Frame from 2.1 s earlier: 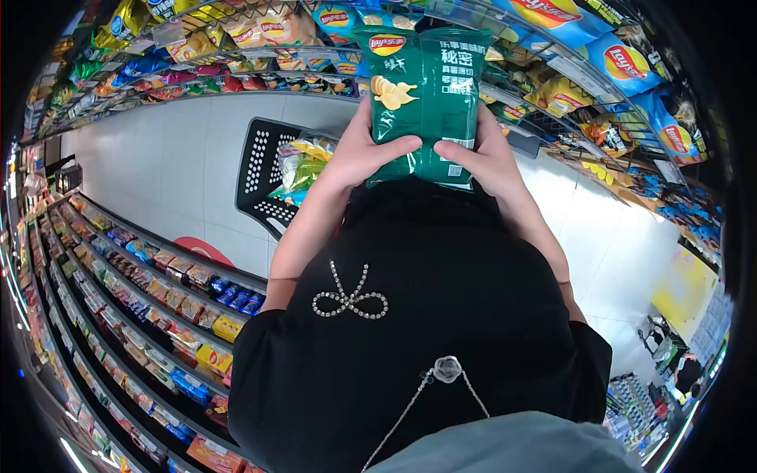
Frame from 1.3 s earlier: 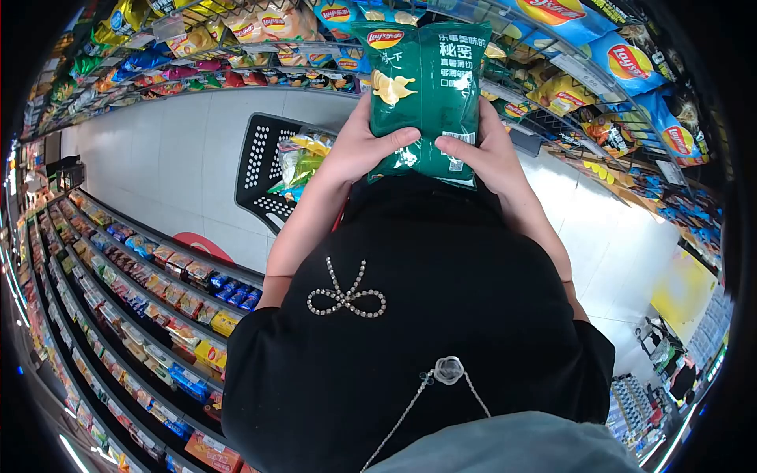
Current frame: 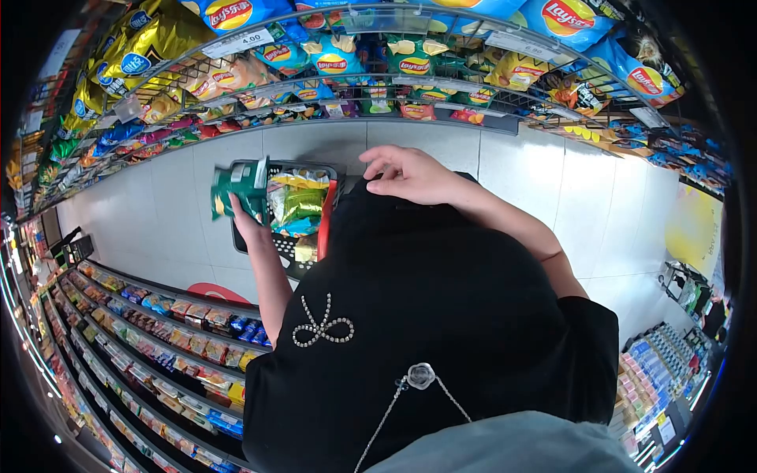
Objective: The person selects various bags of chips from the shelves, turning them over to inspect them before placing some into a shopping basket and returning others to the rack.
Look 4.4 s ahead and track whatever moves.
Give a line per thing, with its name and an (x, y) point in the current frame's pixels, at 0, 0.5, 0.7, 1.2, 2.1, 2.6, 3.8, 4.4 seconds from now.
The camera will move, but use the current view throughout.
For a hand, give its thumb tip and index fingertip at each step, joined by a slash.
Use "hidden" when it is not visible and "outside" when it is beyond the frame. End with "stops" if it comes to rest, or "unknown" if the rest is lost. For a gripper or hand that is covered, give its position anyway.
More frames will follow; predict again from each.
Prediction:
green Lay's chip bag: (240, 192) (295, 228) (300, 231) (312, 237) stops
black shopping basket with red handle: (284, 210) (284, 210) (284, 210) (283, 213) (309, 204) (338, 207) (342, 230) (343, 251)
left hand: (234, 197)/(245, 189) (285, 229)/(291, 229) (293, 229)/(295, 232) (348, 194)/(334, 189) (340, 218)/(328, 213) (376, 228)/(366, 222) (388, 231)/(374, 224) (398, 242)/(385, 235)
right hand: (372, 188)/(365, 159) (371, 190)/(362, 169) (370, 190)/(361, 171) (398, 160)/(394, 142) (496, 210)/(504, 214) (486, 164)/(490, 162) (496, 195)/(499, 194) (494, 236)/(498, 233)

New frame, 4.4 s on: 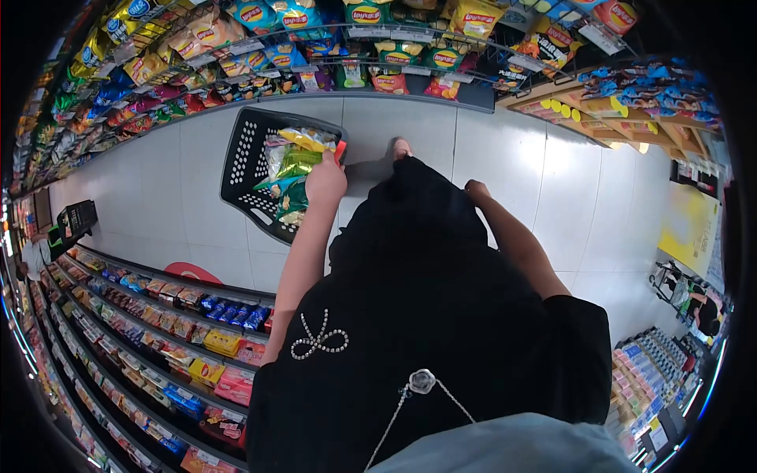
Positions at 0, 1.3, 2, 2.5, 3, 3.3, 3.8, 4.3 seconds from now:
black shopping basket with red handle: (282, 169) (271, 164) (269, 165) (265, 160) (269, 154) (271, 153) (270, 158) (258, 161)
yellow and black Lay's wavy chip bag: (549, 45) (549, 45) (549, 45) (549, 45) (558, 52) (563, 57) (572, 64) (533, 48)
left hand: (342, 167)/(329, 160) (323, 157)/(309, 162) (316, 148)/(301, 154) (312, 148)/(300, 155) (309, 147)/(299, 154) (309, 145)/(298, 154) (310, 156)/(298, 153) (360, 66)/(347, 47)
right hand: (461, 191)/(466, 190) (460, 190)/(466, 187) (461, 147)/(463, 149) (570, 33)/(575, 29) (575, 51)/(580, 53) (579, 49)/(583, 51) (574, 54)/(577, 55) (581, 51)/(584, 54)

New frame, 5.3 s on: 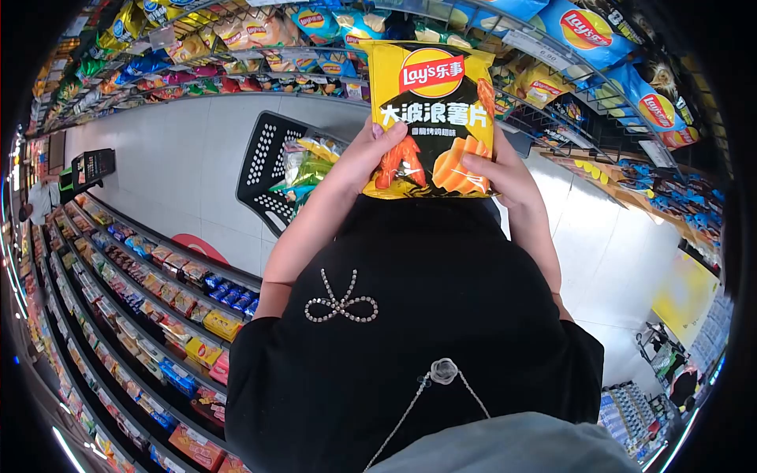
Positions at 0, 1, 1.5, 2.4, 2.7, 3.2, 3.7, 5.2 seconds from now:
yellow and black Lay's wavy chip bag: (431, 121) (446, 108) (452, 113) (450, 111) (448, 107) (420, 116) (443, 110) (428, 107)
left hand: (406, 128)/(404, 109) (406, 136)/(385, 102) (422, 166)/(399, 106) (416, 161)/(399, 110) (406, 138)/(399, 101) (392, 123)/(427, 124) (356, 120)/(383, 121) (397, 157)/(398, 132)
right hand: (462, 158)/(467, 112) (470, 156)/(487, 112) (477, 159)/(494, 117) (477, 158)/(492, 115) (480, 156)/(494, 108) (455, 175)/(428, 139) (459, 160)/(469, 120) (461, 181)/(466, 129)

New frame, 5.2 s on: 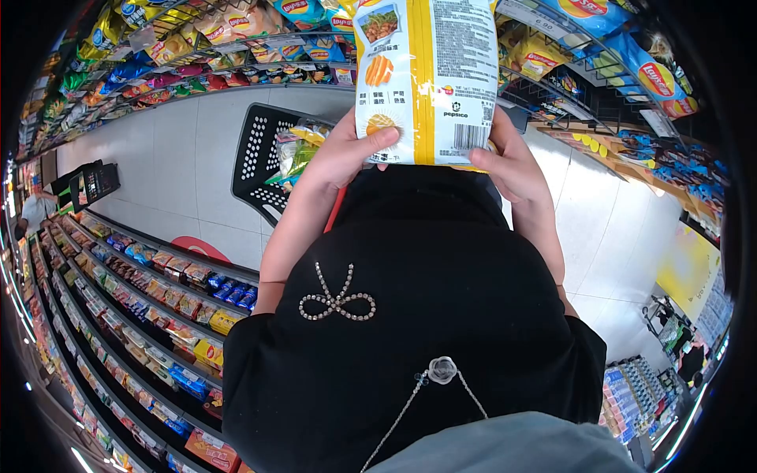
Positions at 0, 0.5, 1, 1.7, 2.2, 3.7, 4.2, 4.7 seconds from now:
yellow and black Lay's wavy chip bag: (426, 77) (425, 77) (433, 79) (422, 76) (418, 74) (455, 74) (462, 94) (426, 82)
left hand: (396, 132)/(395, 107) (396, 131)/(393, 98) (413, 163)/(399, 95) (400, 131)/(394, 101) (392, 124)/(392, 102) (417, 167)/(406, 100) (415, 110)/(412, 79) (415, 123)/(386, 80)
right hand: (468, 152)/(466, 99) (472, 143)/(467, 100) (479, 141)/(474, 104) (481, 135)/(474, 107) (479, 133)/(473, 105) (467, 116)/(480, 75) (446, 110)/(423, 97) (526, 113)/(482, 83)

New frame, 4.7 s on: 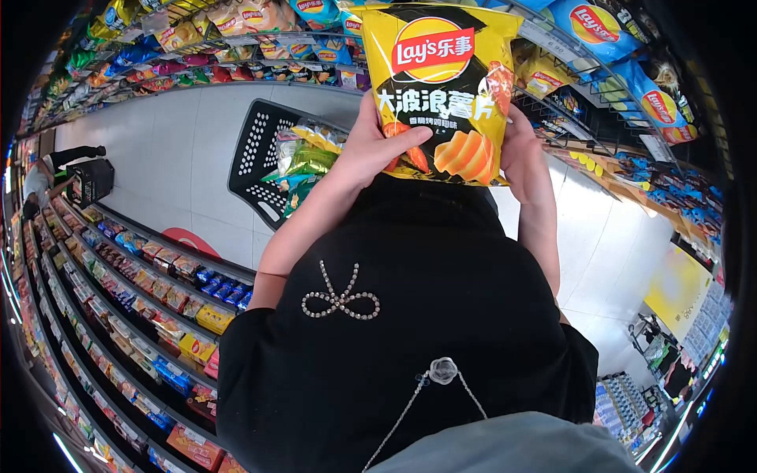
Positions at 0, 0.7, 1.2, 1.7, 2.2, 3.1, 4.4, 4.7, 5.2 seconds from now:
black shopping basket with red handle: (284, 161) (284, 161) (284, 161) (284, 161) (284, 161) (284, 161) (276, 173) (279, 158) (271, 173)
yellow and black Lay's wavy chip bag: (440, 95) (457, 100) (448, 99) (435, 102) (399, 112) (303, 170) (300, 164) stops
left hand: (426, 134)/(400, 88) (419, 168)/(422, 115) (424, 172)/(419, 107) (409, 155)/(405, 117) (380, 145)/(382, 125) (309, 178)/(314, 178) (362, 173)/(343, 162) (367, 163)/(349, 153) (356, 170)/(343, 161)
right hand: (534, 133)/(493, 100) (483, 156)/(491, 113) (476, 163)/(487, 112) (468, 158)/(476, 113) (471, 160)/(463, 118) (412, 180)/(400, 163) (340, 170)/(328, 154) (348, 184)/(336, 178) (343, 186)/(341, 181)

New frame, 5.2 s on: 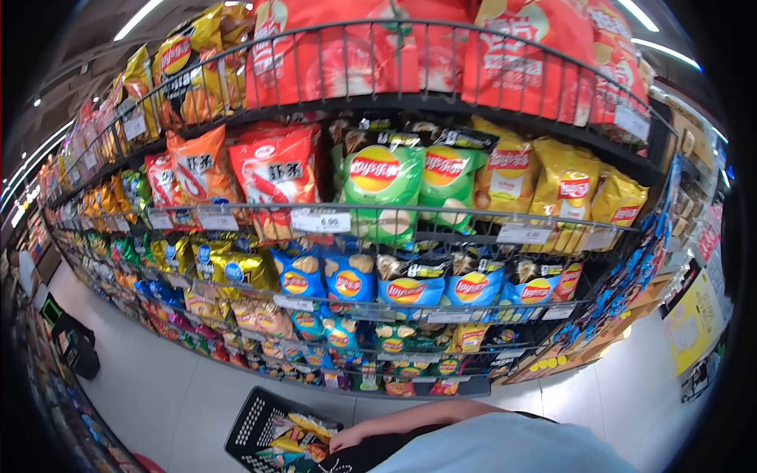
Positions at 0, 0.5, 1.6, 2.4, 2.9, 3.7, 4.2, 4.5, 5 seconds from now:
green Lay's seaweed chip bag: (392, 339) (392, 339) (392, 339) (393, 338) (382, 372) (375, 395) (346, 396) (335, 404) (329, 408)
small yellow chip bag: hidden hidden hidden hidden (417, 344) (417, 344) (417, 344) (422, 336) (428, 325)
left hand: (347, 440)/(336, 435) outside outside/(324, 472) (321, 467)/(316, 465) (327, 459)/(312, 433) (370, 407)/(360, 387) (350, 412)/(346, 396) (345, 418)/(338, 405) (339, 419)/(330, 410)
right hand: (338, 451)/(336, 449) (344, 470)/(337, 460) (350, 390)/(348, 378) (413, 331)/(410, 324) (415, 362)/(414, 359) (389, 398)/(395, 376) (391, 378)/(399, 360) (419, 348)/(434, 332) (437, 320)/(443, 314)

